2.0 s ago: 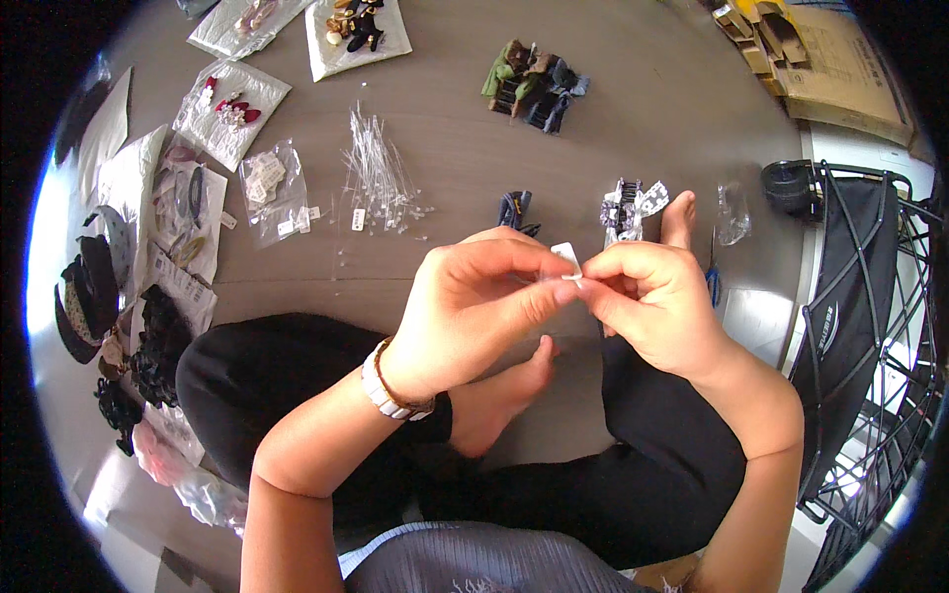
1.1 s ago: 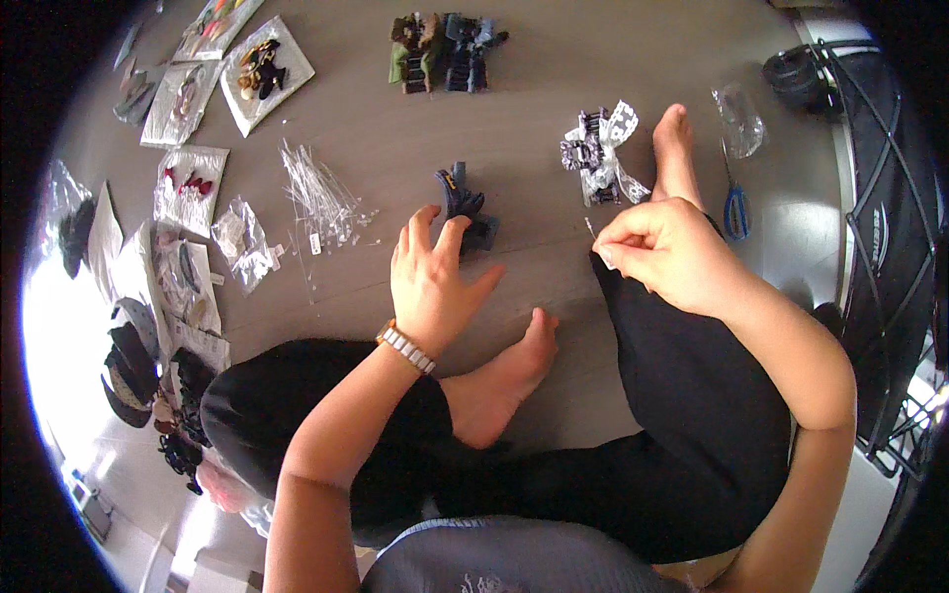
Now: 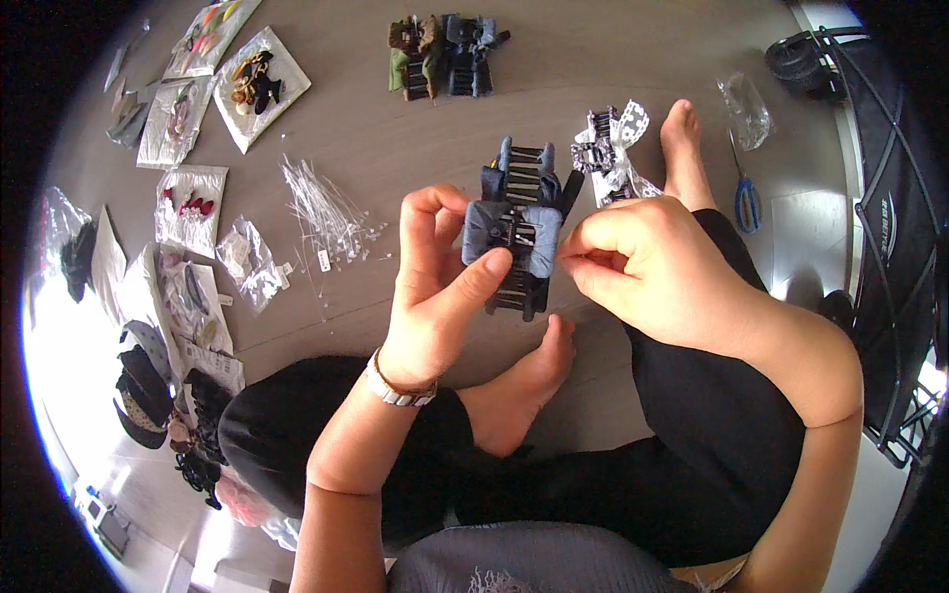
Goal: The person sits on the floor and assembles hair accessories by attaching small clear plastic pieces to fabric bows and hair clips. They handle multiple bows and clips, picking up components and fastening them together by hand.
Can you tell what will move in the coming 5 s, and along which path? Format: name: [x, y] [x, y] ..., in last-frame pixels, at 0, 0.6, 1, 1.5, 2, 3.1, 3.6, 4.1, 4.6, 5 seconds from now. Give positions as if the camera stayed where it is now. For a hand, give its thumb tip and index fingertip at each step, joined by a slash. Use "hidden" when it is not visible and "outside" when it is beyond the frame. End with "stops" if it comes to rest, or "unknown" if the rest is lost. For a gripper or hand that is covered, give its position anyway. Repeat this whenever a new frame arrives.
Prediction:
navy blue bow claw clip: [519, 227] [526, 212] [531, 205] [534, 281] [494, 283] [477, 267] [509, 313] [522, 332] [525, 114] [520, 68]
clear plastic loop fastener: [558, 258] [548, 254] [541, 251] [532, 247] [535, 281] [529, 282] [551, 299] [546, 289] hidden hidden
left hand: [499, 253]/[475, 190] [495, 253]/[489, 202] [502, 255]/[504, 227] [499, 266]/[502, 243] [498, 296]/[493, 280] [512, 306]/[506, 295] [537, 321]/[532, 311] [522, 304]/[522, 294] [403, 213]/[403, 177] [362, 205]/[365, 177]
right hand: [579, 269]/[583, 267] [535, 263]/[521, 259] [534, 268]/[529, 265] [552, 244]/[539, 248] [567, 301]/[548, 289] [558, 297]/[550, 275] [577, 311]/[586, 305] [575, 299]/[589, 290] [552, 99]/[561, 100] [543, 50]/[547, 48]

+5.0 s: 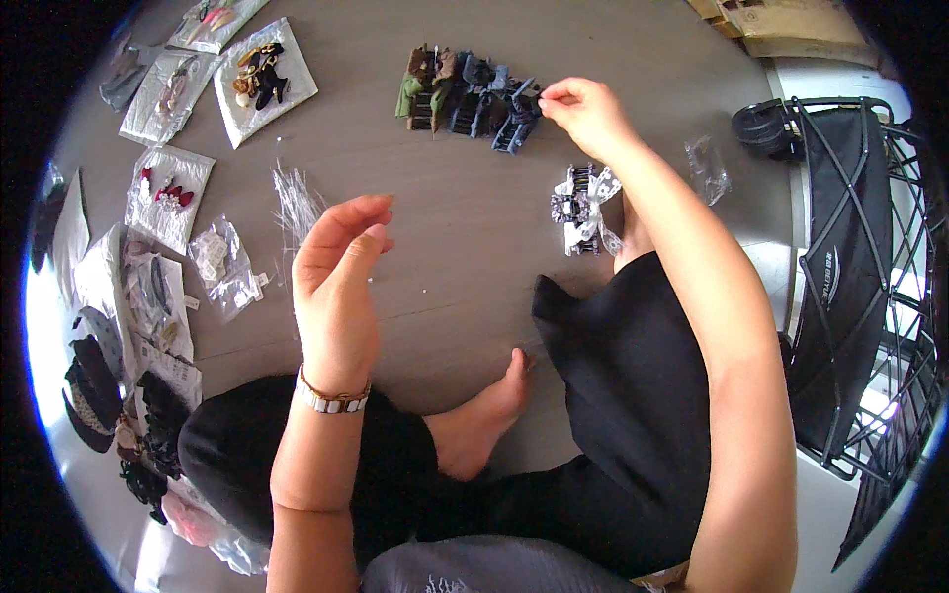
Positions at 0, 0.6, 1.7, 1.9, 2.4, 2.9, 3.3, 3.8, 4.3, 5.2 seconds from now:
white lace bow claw clip: [586, 209] [538, 199] [465, 254] [467, 253] [472, 251] [475, 243] [488, 239] [482, 244] [489, 215] [489, 215]
clear plastic loop fastener: hidden hidden hidden hidden hidden hidden hidden [292, 322] [382, 315] [415, 281]
left hand: [372, 229]/[378, 202] [218, 281]/[215, 262] [275, 304]/[261, 287] [297, 303]/[281, 296] [281, 295]/[280, 300] [292, 294]/[269, 284] [273, 293]/[271, 296] [295, 286]/[300, 285] [383, 324]/[384, 320] [294, 277]/[282, 261]
right hand: [542, 103]/[544, 100] [558, 207]/[558, 211] [479, 247]/[469, 219] [496, 215]/[492, 199] [470, 247]/[477, 249] [507, 253]/[490, 244] [531, 233]/[518, 231] [496, 234]/[497, 214] [413, 314]/[395, 295] [421, 290]/[410, 304]

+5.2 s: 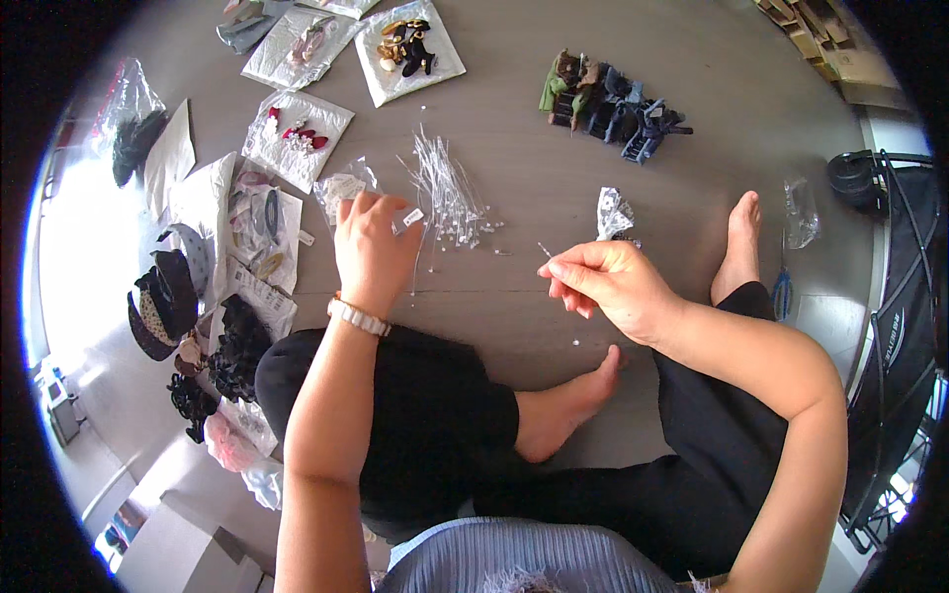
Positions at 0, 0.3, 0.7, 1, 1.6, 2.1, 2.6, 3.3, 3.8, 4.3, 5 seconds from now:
white lace bow claw clip: [614, 216] [614, 216] [614, 216] [614, 216] [614, 216] [614, 216] [614, 216] [614, 216] [614, 216] [613, 221] [567, 271]
small white label tag: [412, 216] [413, 216] [439, 220] [471, 225] [485, 250] [493, 253] [508, 264] [493, 246] [615, 293] hidden hidden
clear plastic loop fastener: [549, 256] [548, 257] [546, 258] [543, 251] [509, 267] [507, 271] [504, 257] [515, 254] [611, 267] [678, 249] [590, 281]
left hand: [423, 234]/[414, 216] [412, 226]/[402, 215] [403, 223]/[399, 212] [453, 223]/[464, 207] [459, 238]/[480, 223] [467, 240]/[487, 229] [499, 267]/[506, 254] [466, 232]/[472, 230] [608, 284]/[614, 271] [617, 259]/[610, 235] [539, 281]/[527, 238]
right hand: [554, 265]/[538, 277] [555, 269]/[543, 282] [552, 270]/[539, 281] [551, 267]/[539, 269] [521, 286]/[513, 284] [519, 284]/[511, 282] [515, 279]/[509, 281] [559, 283]/[540, 270] [615, 281]/[601, 269] [679, 260]/[677, 263] [590, 294]/[585, 295]

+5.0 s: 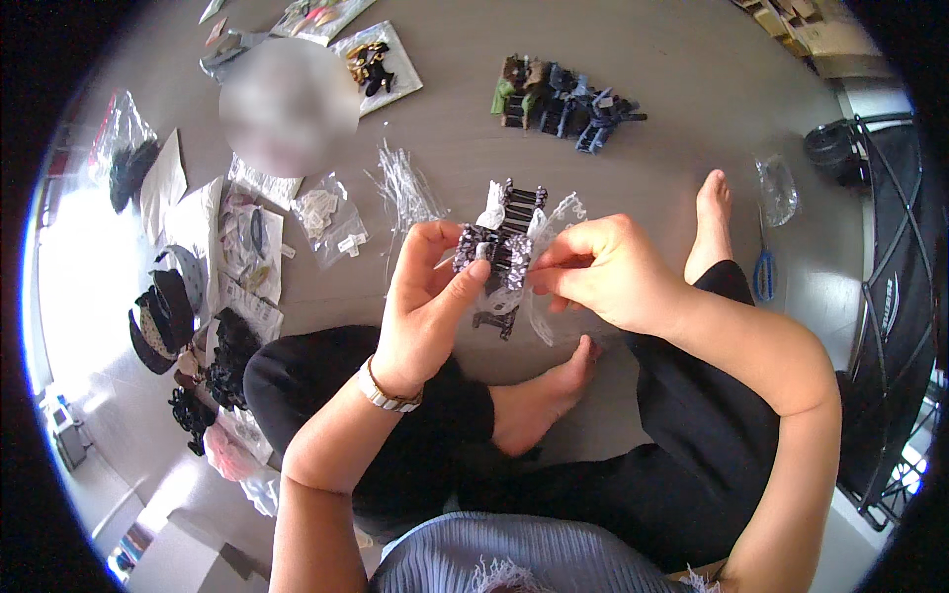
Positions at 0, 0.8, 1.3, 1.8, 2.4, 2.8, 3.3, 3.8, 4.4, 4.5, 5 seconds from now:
white lace bow claw clip: [509, 255] [473, 232] [452, 231] [408, 230] [409, 239] [414, 242] [430, 246] [478, 225] [648, 168] [664, 160] [667, 147]
clear plastic loop fastener: [534, 264] [501, 251] [477, 242] [479, 267] [487, 299] [490, 302] [522, 256] [541, 227] hidden hidden hidden
left hand: [479, 265]/[467, 228] [475, 272]/[474, 252] [445, 258]/[441, 248] [454, 286]/[458, 273] [461, 315]/[463, 295] [465, 319]/[465, 300] [477, 317]/[469, 302] [495, 291]/[489, 261] [509, 323]/[510, 294] stops
right hand: [535, 276]/[531, 278] [500, 273]/[492, 275] [509, 253]/[492, 239] [508, 289]/[482, 268] [507, 310]/[497, 287] [516, 311]/[502, 293] [517, 311]/[507, 299] [558, 229]/[553, 220] [690, 145]/[691, 149] [696, 145]/[695, 149] [681, 128]/[693, 117]

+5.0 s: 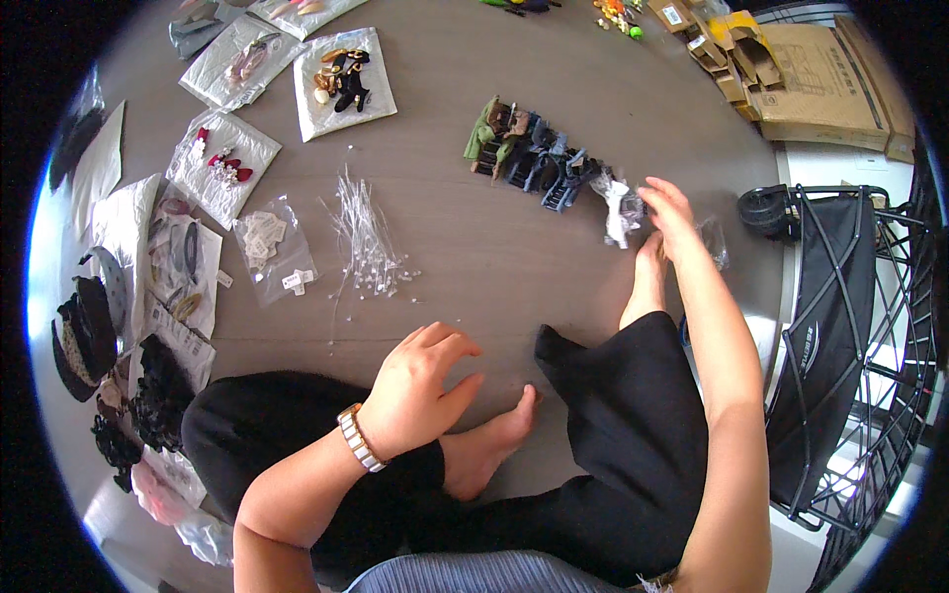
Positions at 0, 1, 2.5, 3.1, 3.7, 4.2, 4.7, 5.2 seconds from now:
black ruffled fabric claw clip: [160, 374] [160, 374] [380, 359] [347, 436] [341, 408] [494, 265] [532, 251] [540, 258]
left hand: [472, 380]/[473, 355] [250, 416]/[229, 402] [343, 584]/[233, 506] outside [349, 517]/[315, 496] [450, 280]/[456, 266] [415, 266]/[422, 259] [394, 268]/[404, 262]
right hand: [637, 192]/[648, 181] [547, 247]/[543, 230] [405, 493]/[348, 459] outside [406, 558]/[413, 512] [522, 308]/[524, 293] [542, 283]/[548, 273] [563, 288]/[572, 277]

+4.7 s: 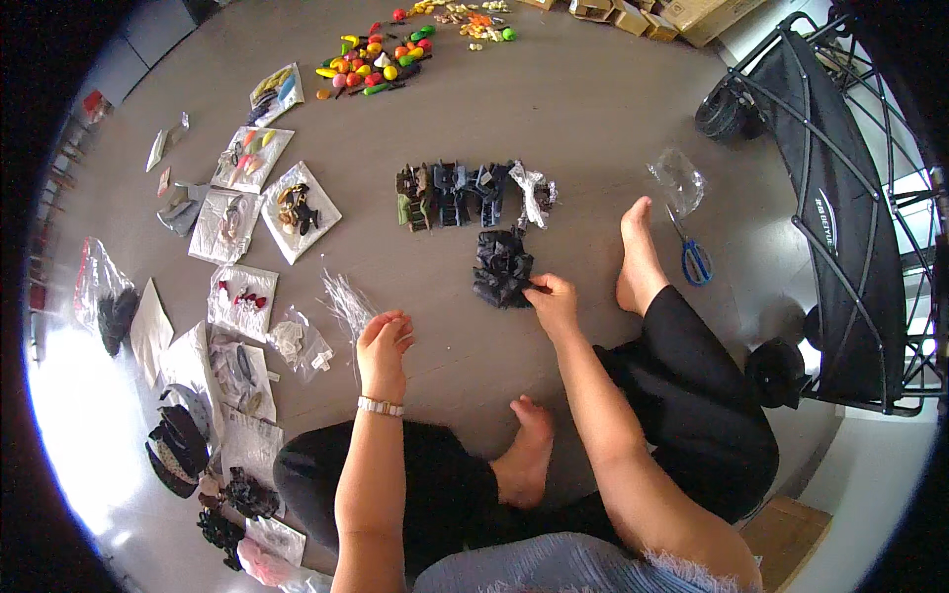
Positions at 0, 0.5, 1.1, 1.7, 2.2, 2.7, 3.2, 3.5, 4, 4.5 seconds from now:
black ruffled fabric claw clip: [503, 268] [506, 272] [501, 271] [446, 302] [396, 336] [374, 338] [375, 338] [368, 330] [375, 337] [385, 348]
left hand: [395, 320]/[399, 313] [379, 327]/[386, 320] [284, 341]/[289, 328] [394, 373]/[349, 297] [385, 365]/[382, 336] [358, 349]/[352, 339] [358, 348]/[348, 337] [352, 344]/[340, 332] [356, 343]/[355, 319] [355, 364]/[363, 314]
right hand: [523, 291]/[526, 280] [542, 287]/[546, 274] [455, 316]/[454, 302] [473, 314]/[457, 284] [425, 362]/[390, 319] [424, 371]/[392, 314] [409, 369]/[400, 315] [386, 391]/[386, 303] [402, 369]/[399, 326] [421, 351]/[426, 340]

